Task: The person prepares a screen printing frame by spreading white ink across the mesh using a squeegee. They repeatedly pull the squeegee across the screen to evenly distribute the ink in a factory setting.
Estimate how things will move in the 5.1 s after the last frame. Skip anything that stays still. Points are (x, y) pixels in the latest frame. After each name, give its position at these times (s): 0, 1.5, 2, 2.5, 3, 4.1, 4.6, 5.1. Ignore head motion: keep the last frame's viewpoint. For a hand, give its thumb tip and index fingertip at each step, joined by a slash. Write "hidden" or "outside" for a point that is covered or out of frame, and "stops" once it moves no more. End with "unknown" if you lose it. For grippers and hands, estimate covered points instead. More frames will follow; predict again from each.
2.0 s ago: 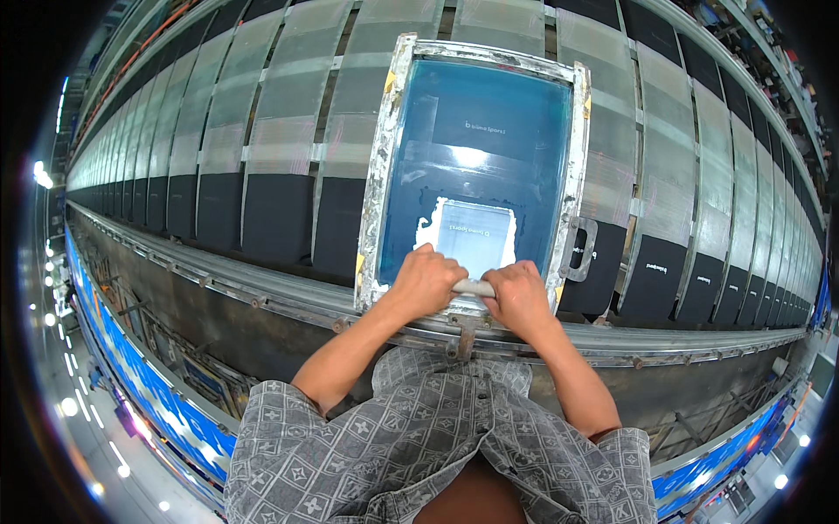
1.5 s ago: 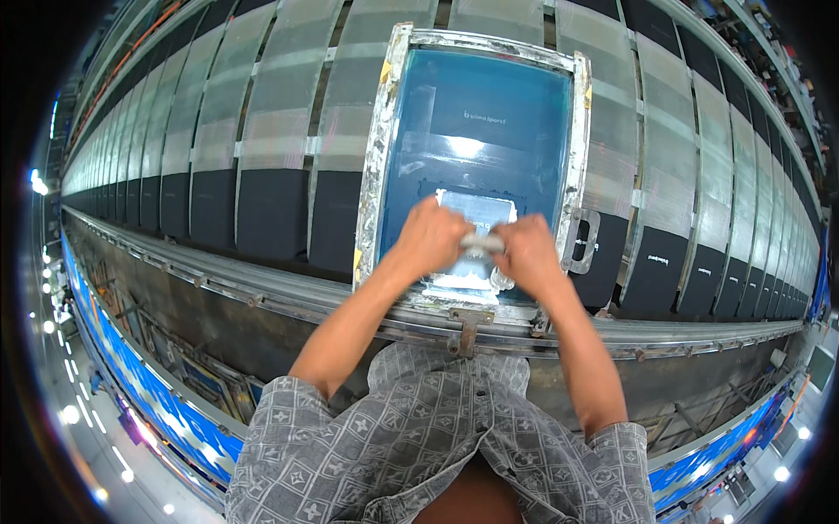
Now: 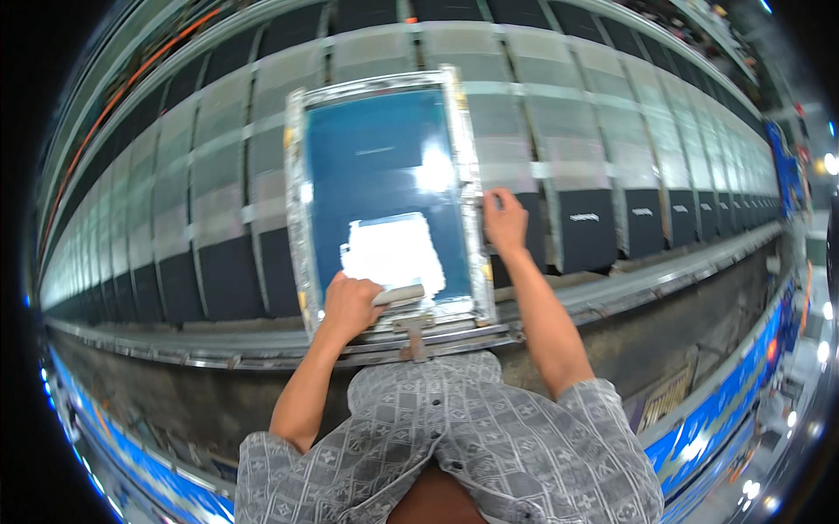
squeegee with gray handle: (391, 296) (399, 272) (394, 307) (296, 299) (290, 243) (307, 301) (296, 297) (228, 307)
metal screen printing frame with blue mesh: (387, 203) (378, 200) (376, 204) (292, 213) (282, 220) (282, 220) (287, 221) (226, 225)
left hand: (382, 302)/(381, 294) (386, 279)/(383, 273) (369, 319)/(378, 296) (286, 309)/(286, 296) (281, 254)/(277, 246) (299, 303)/(296, 297) (279, 305)/(284, 285) (220, 319)/(219, 304)
right hand: (487, 194)/(492, 193) (446, 245)/(451, 219) (488, 186)/(491, 195) (385, 203)/(392, 208) (304, 225)/(313, 211) (317, 296)/(320, 277) (382, 194)/(387, 205) (289, 218)/(298, 218)

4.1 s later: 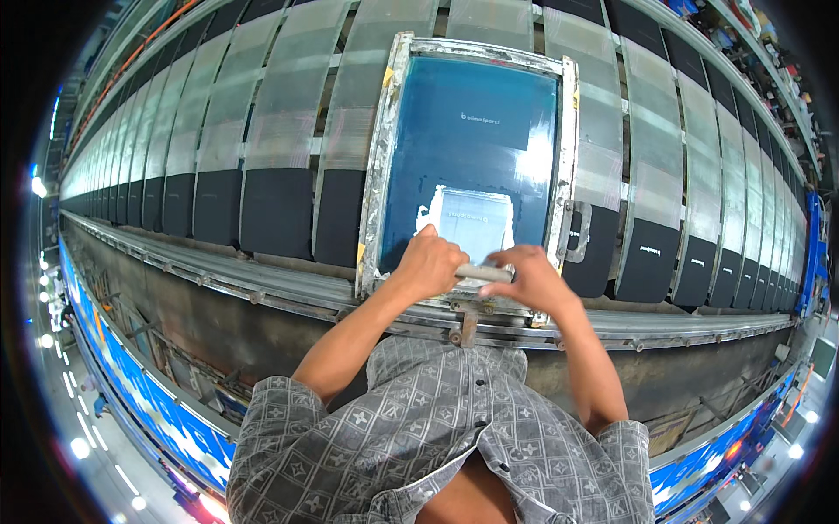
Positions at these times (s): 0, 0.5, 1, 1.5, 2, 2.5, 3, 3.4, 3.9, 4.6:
squeegee with gray handle: (475, 272) (465, 266) (349, 253) (329, 251) (333, 248) (338, 244) (344, 240) (368, 246) (297, 209) (361, 194)
metal screen printing frame with blue mesh: (472, 176) (469, 176) (370, 153) (379, 155) (346, 133) (349, 149) (369, 167) (369, 167) (370, 169) (285, 160)
left hand: (456, 272)/(456, 264) (435, 269)/(455, 249) (329, 265)/(338, 247) (312, 260)/(321, 245) (306, 255)/(307, 241) (310, 261)/(309, 249) (330, 234)/(349, 230) (361, 236)/(370, 239) (303, 223)/(290, 224) (351, 198)/(350, 190)
right hand: (495, 272)/(503, 252) (587, 190)/(582, 201) (479, 175)/(484, 178) (454, 181)/(461, 185) (415, 218)/(427, 194) (393, 238)/(404, 214) (490, 313)/(493, 307) (513, 317)/(515, 311) (470, 200)/(477, 184) (390, 189)/(404, 164)

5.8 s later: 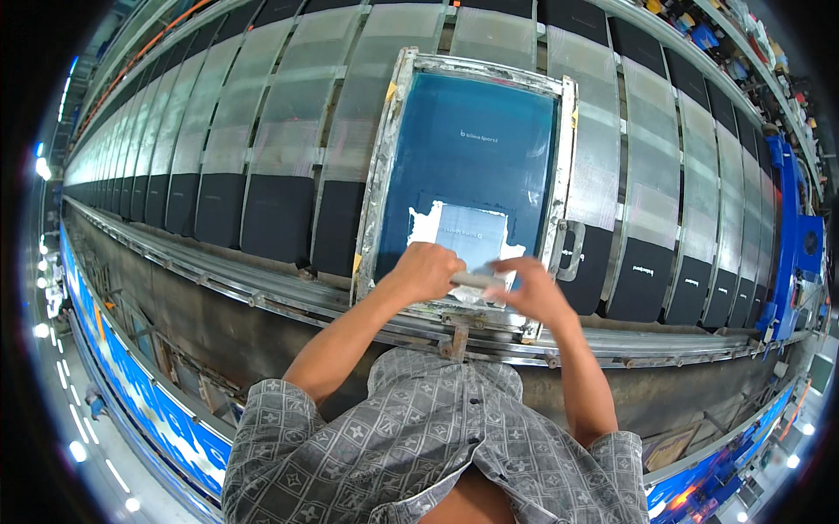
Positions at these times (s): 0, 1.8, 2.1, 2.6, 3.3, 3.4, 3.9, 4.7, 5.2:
squeegee with gray handle: (468, 279) (371, 195) (365, 256) (370, 207) (335, 239) (335, 236) (345, 243) (356, 259) (285, 244)
metal screen printing frame with blue mesh: (469, 191) (469, 191) (469, 191) (469, 191) (469, 191) (469, 191) (469, 191) (365, 176) (299, 170)
left hand: (450, 280)/(451, 273) (359, 206)/(356, 197) (352, 257)/(353, 249) (359, 216)/(355, 211) (330, 252)/(326, 237) (328, 249)/(324, 235) (337, 251)/(337, 242) (336, 264)/(347, 250) (272, 252)/(277, 240)
right hand: (496, 284)/(506, 262) (395, 187)/(406, 178) (379, 259)/(381, 251) (383, 217)/(385, 208) (632, 377)/(637, 371) (631, 371)/(634, 363) (541, 290)/(540, 282) (471, 183)/(476, 191) (384, 177)/(392, 184)

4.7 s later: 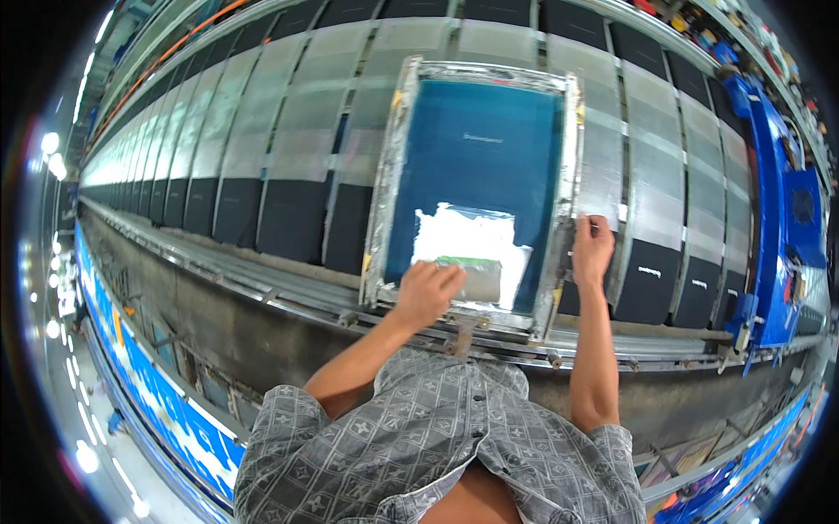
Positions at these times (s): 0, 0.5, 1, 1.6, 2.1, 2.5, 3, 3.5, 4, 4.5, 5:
squeegee with gray handle: (468, 280) (377, 257) (368, 227) (380, 226) (385, 192) (374, 241) (351, 269) (301, 242) (302, 189) (296, 233) (296, 246)
metal screen printing frame with blue mesh: (476, 194) (394, 177) (392, 183) (387, 181) (387, 181) (387, 181) (364, 180) (311, 175) (298, 170) stops
left hand: (443, 284)/(460, 270) (359, 264)/(368, 251) (360, 234)/(357, 226) (365, 231)/(366, 225) (374, 202)/(370, 196) (363, 243)/(358, 235) (330, 275)/(341, 259) (288, 249)/(291, 241) (294, 198)/(294, 188) (288, 231)/(286, 230) (288, 242)/(288, 241)
right hand: (581, 214)/(581, 221) (497, 197)/(500, 206) (483, 200)/(489, 206) (392, 236)/(396, 226) (398, 204)/(401, 194) (443, 220)/(455, 215) (469, 188)/(472, 203) (393, 182)/(401, 191) (309, 180)/(324, 174) (305, 236)/(307, 228) (301, 250)/(305, 239)

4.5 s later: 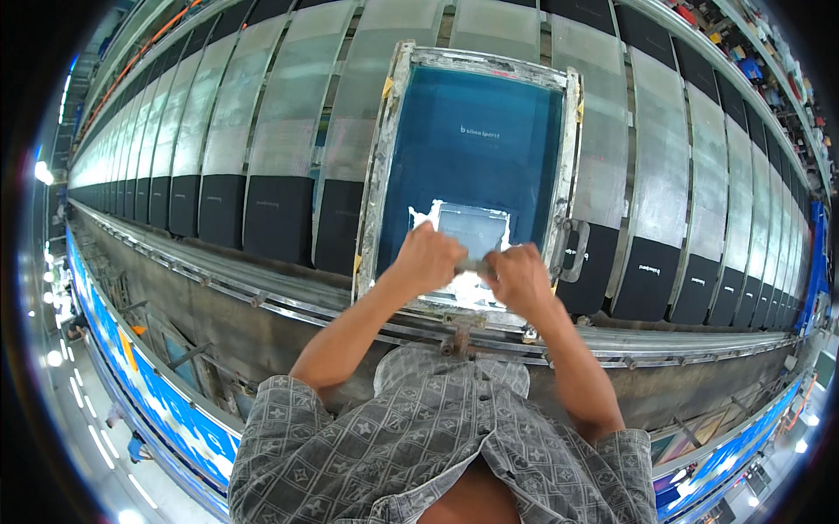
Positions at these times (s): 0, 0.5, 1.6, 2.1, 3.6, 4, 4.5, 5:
squeegee with gray handle: (472, 266) (471, 282) (365, 254) (371, 186) (368, 229) (290, 247) (285, 231) (282, 240)
metal screen printing frame with blue mesh: (472, 183) (472, 183) (371, 170) (365, 172) (371, 173) (299, 167) (290, 167) (286, 166)
left hand: (456, 262)/(451, 261) (456, 276)/(453, 274) (351, 263)/(356, 250) (361, 198)/(361, 185) (348, 237)/(360, 224) (279, 255)/(284, 239) (275, 235)/(275, 224) (273, 234)/(271, 235)
right hand: (489, 271)/(491, 262) (482, 288)/(486, 274) (487, 190)/(487, 203) (383, 190)/(398, 178) (483, 191)/(491, 197) (400, 178)/(407, 186) (365, 173)/(379, 172) (290, 241)/(293, 233)

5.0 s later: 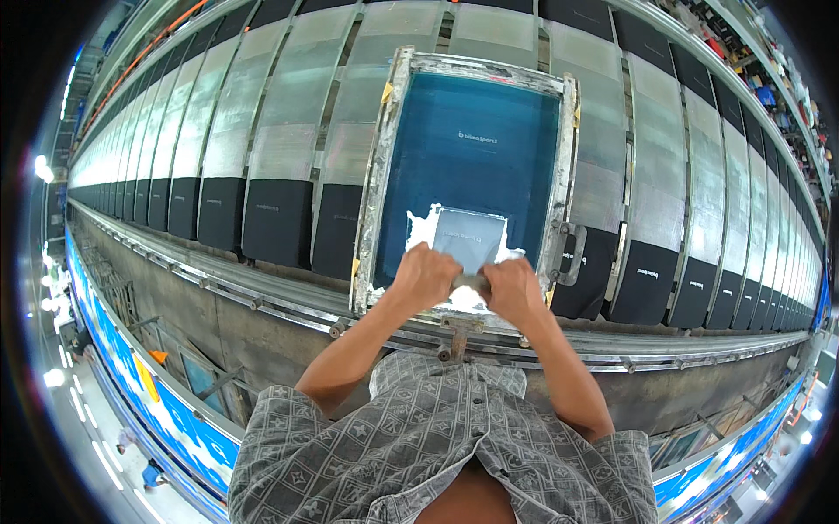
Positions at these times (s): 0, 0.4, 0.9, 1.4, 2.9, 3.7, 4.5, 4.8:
squeegee with gray handle: (468, 280) (480, 200) (475, 229) (401, 282) (368, 186) (346, 267) (271, 239) (281, 180)
metal screen printing frame with blue mesh: (469, 190) (469, 190) (469, 190) (414, 180) (361, 174) (355, 178) (281, 169) (280, 172)
left hand: (453, 273)/(449, 274) (470, 211)/(464, 204) (458, 234)/(457, 226) (379, 288)/(394, 273) (359, 197)/(353, 190) (329, 270)/(341, 257) (269, 247)/(266, 236) (275, 191)/(276, 181)
right hand: (480, 282)/(485, 273) (492, 216)/(504, 209) (570, 224)/(581, 218) (530, 203)/(533, 211) (378, 201)/(388, 192) (470, 186)/(479, 197) (362, 177)/(371, 184) (361, 179)/(370, 187)

